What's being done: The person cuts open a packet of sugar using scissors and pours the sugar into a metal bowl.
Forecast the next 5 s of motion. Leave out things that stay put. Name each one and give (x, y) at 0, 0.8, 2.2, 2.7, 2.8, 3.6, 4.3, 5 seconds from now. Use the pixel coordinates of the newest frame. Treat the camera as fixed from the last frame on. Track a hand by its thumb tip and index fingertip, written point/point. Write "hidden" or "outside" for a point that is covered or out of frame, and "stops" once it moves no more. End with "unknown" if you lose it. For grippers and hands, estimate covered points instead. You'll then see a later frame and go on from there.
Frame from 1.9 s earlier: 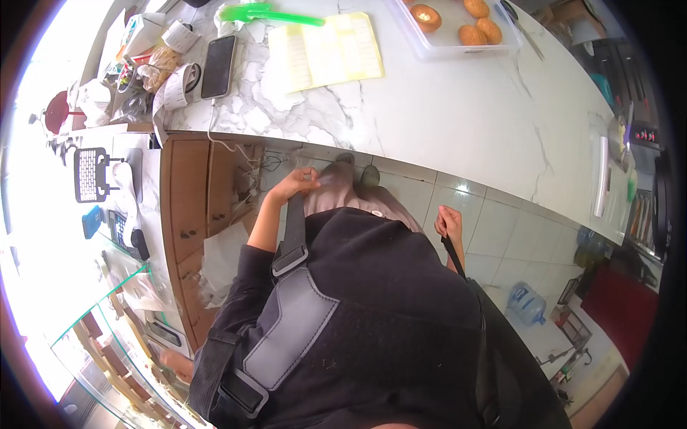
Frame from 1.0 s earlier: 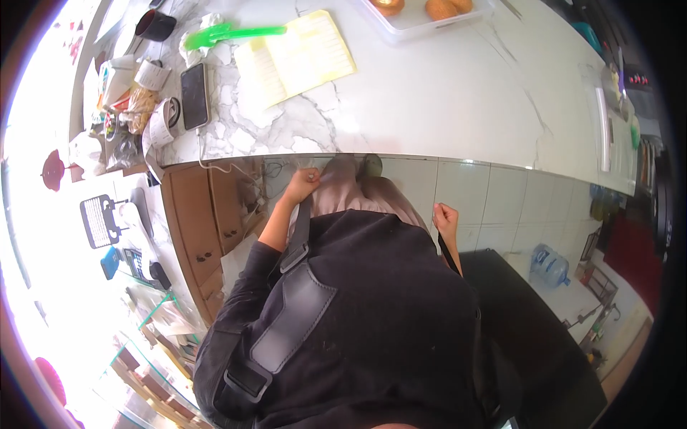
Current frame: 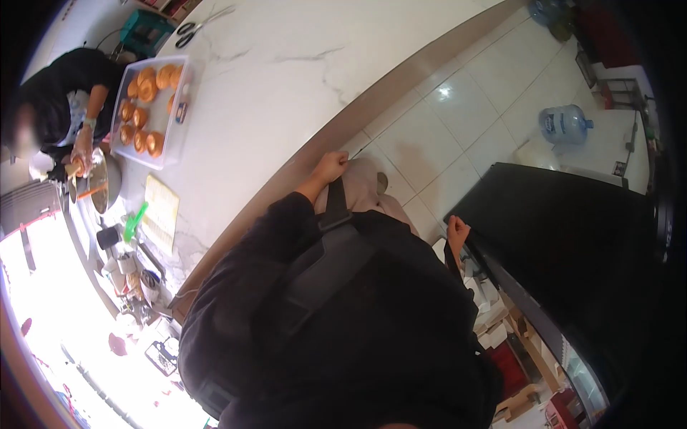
left hand: (344, 165)/(340, 163) (460, 88)/(457, 85) (572, 25)/(571, 25) unknown
right hand: (449, 216)/(448, 228) (567, 15)/outside unknown

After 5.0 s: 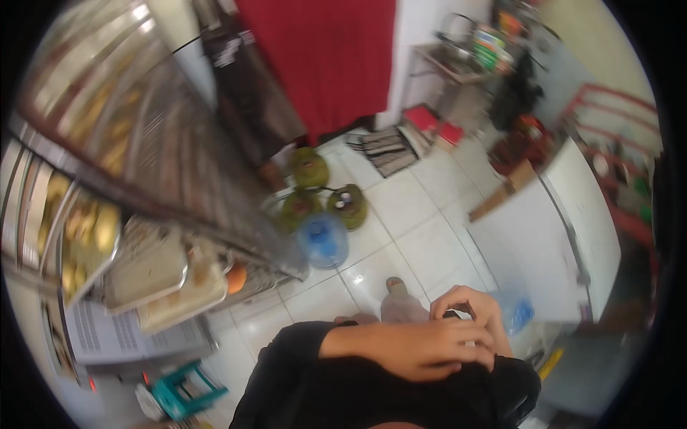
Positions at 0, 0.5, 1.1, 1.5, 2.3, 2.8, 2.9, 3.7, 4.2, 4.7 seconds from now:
left hand: (455, 370)/(485, 369) (537, 250)/(559, 251) (521, 130)/(538, 135) (529, 120)/(534, 118) (536, 84)/(538, 84) (529, 86)/(531, 87) (529, 95)/(531, 97) (541, 103)/(546, 108) (534, 111)/(537, 115) (518, 153)/(514, 152)
right hand: (461, 341)/(439, 324) (543, 267)/(544, 236) (525, 165)/(516, 161) (522, 129)/(524, 130) (524, 100)/(527, 101) (529, 111)/(529, 115) (537, 113)/(536, 116) (544, 130)/(544, 133) (524, 135)/(523, 140) (475, 186)/(474, 193)

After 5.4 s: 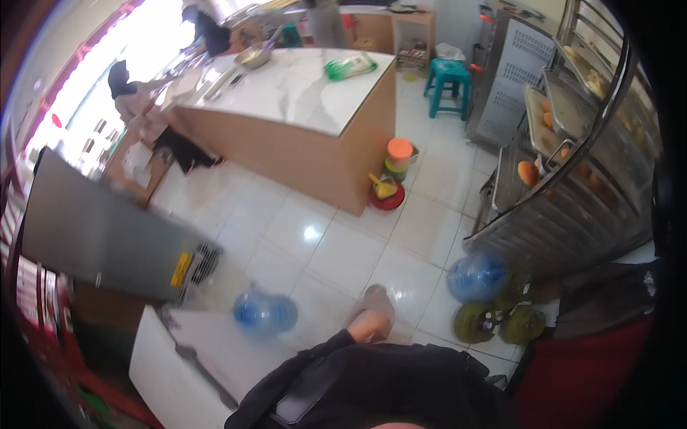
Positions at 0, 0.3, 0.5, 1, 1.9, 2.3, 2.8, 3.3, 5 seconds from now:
green and white sugar packet: (350, 68) (350, 68) (350, 68) (350, 67) (345, 59) (332, 61) (325, 55) (318, 46) (318, 50)
black-handled scissors: hidden hidden hidden hidden hidden (212, 59) (212, 59) (212, 59) (233, 45)
left hand: (382, 329)/(383, 325) (358, 181)/(361, 182) (364, 106)/(365, 104) (341, 62)/(333, 62) (339, 47)/(330, 51) (322, 51)/(314, 56) (310, 54)/(307, 54) (300, 49)/(303, 48) (307, 47)/(305, 48)
right hand: (405, 338)/(405, 342) (470, 276)/(466, 277) (464, 230)/(462, 231) (475, 157)/(473, 161) (440, 69)/(441, 71) (399, 51)/(400, 54) (359, 47)/(360, 48) (272, 44)/(271, 46) (233, 44)/(233, 47)

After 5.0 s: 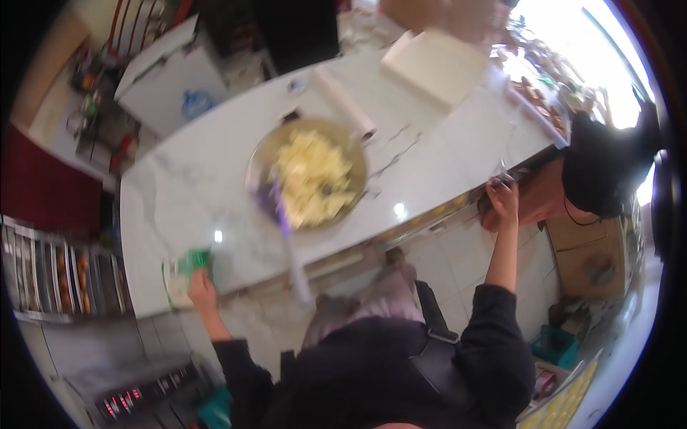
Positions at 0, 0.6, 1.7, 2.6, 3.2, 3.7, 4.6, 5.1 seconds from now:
green and white sugar packet: (185, 277) (156, 278) (139, 293) stops
black-handled scissors: (502, 176) (427, 300) (159, 310) (164, 304) (156, 297) (150, 292) (145, 284) (143, 277)
left hand: (203, 274)/(202, 269) (130, 275)/(126, 275) (121, 285)/(122, 286) (126, 292)/(127, 293) (127, 286)/(127, 287) (128, 286)/(129, 286) (132, 290)/(131, 291) (127, 291)/(125, 292)
right hand: (508, 178)/(499, 176) (427, 318)/(421, 312) (170, 348)/(177, 332) (168, 336)/(177, 319) (158, 327)/(173, 312) (149, 320)/(164, 303) (142, 312)/(155, 298) (137, 306)/(151, 293)

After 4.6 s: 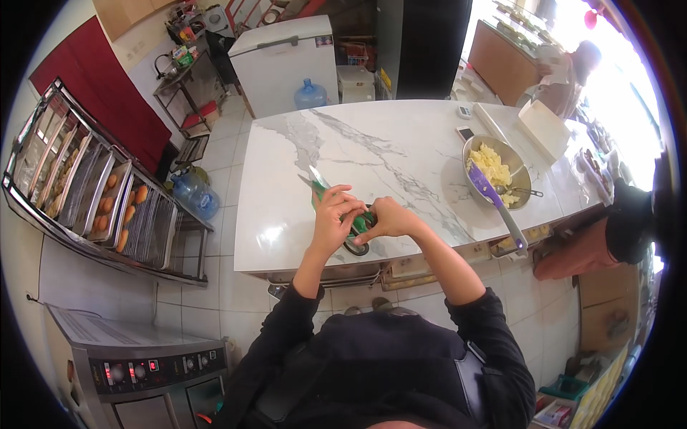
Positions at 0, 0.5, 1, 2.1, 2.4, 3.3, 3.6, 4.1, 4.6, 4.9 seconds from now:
green and white sugar packet: (359, 224) (352, 225) (337, 213) (318, 244) (314, 250) (321, 232) (327, 225) (330, 228) (340, 232) (339, 236)
black-handled scissors: (343, 218) (341, 210) (340, 204) (403, 212) (403, 212) (406, 207) (410, 206) (376, 190) (342, 198) (342, 198)
white digital kitchen scale: hidden (443, 111) (443, 111) (443, 111) (443, 111) (443, 111) (443, 111) (443, 111) (414, 133) (399, 161)
green plastic packet strip: hidden hidden (302, 188) (311, 208) stops
left hand: (361, 210)/(364, 210) (351, 210)/(356, 209) (294, 192)/(297, 187) (302, 229)/(311, 220) (306, 226)/(313, 219) (324, 218)/(325, 212) (334, 223)/(329, 213) (335, 223)/(330, 214) (325, 215)/(330, 210) (324, 214)/(330, 211)
right hand: (358, 243)/(384, 229) (353, 234)/(377, 224) (353, 226)/(374, 222) (423, 158)/(433, 150) (433, 139)/(452, 135) (409, 211)/(422, 197) (413, 213)/(419, 200) (374, 213)/(377, 197) (395, 148)/(419, 125) (382, 185)/(402, 153)

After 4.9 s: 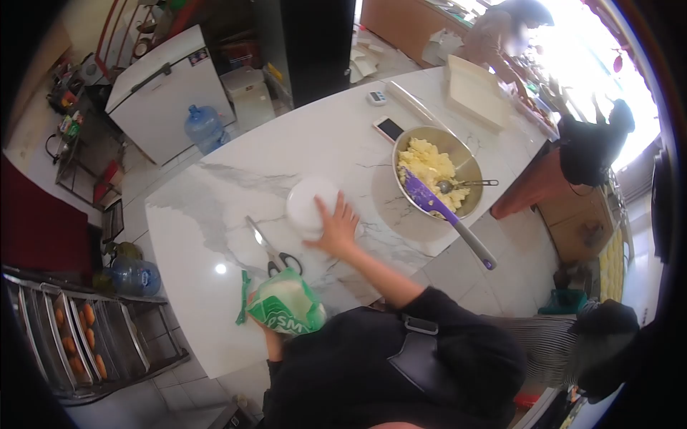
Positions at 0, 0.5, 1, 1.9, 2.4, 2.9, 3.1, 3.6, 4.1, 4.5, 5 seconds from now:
green and white sugar packet: (287, 305) (283, 305) (286, 300) (294, 330) (300, 332) (302, 327) (301, 327) (304, 323) (299, 327) (304, 329) (304, 332)
metal mixing bowl of butter: (437, 173) (437, 173) (438, 174) (305, 219) (307, 215) (308, 216) (307, 217) (310, 218) (325, 209) (371, 179) (373, 178)
white digital kitchen scale: (319, 209) (331, 248) stops
left hand: (262, 302)/(266, 290) (261, 294)/(267, 284) (257, 294)/(269, 287) (259, 324)/(266, 319) (257, 321)/(265, 315) (250, 320)/(260, 315) (250, 320)/(259, 316) (251, 319)/(261, 315) (244, 321)/(256, 317) (250, 320)/(260, 315) (252, 320)/(260, 316)
right hand: (309, 244)/(320, 197) (453, 232)/(450, 226) (462, 217)/(465, 204) (370, 232)/(357, 209) (369, 231)/(359, 225) (336, 239)/(335, 223) (339, 238)/(337, 222) (347, 233)/(344, 219) (362, 227)/(359, 214) (397, 217)/(395, 207) (396, 226)/(393, 213)

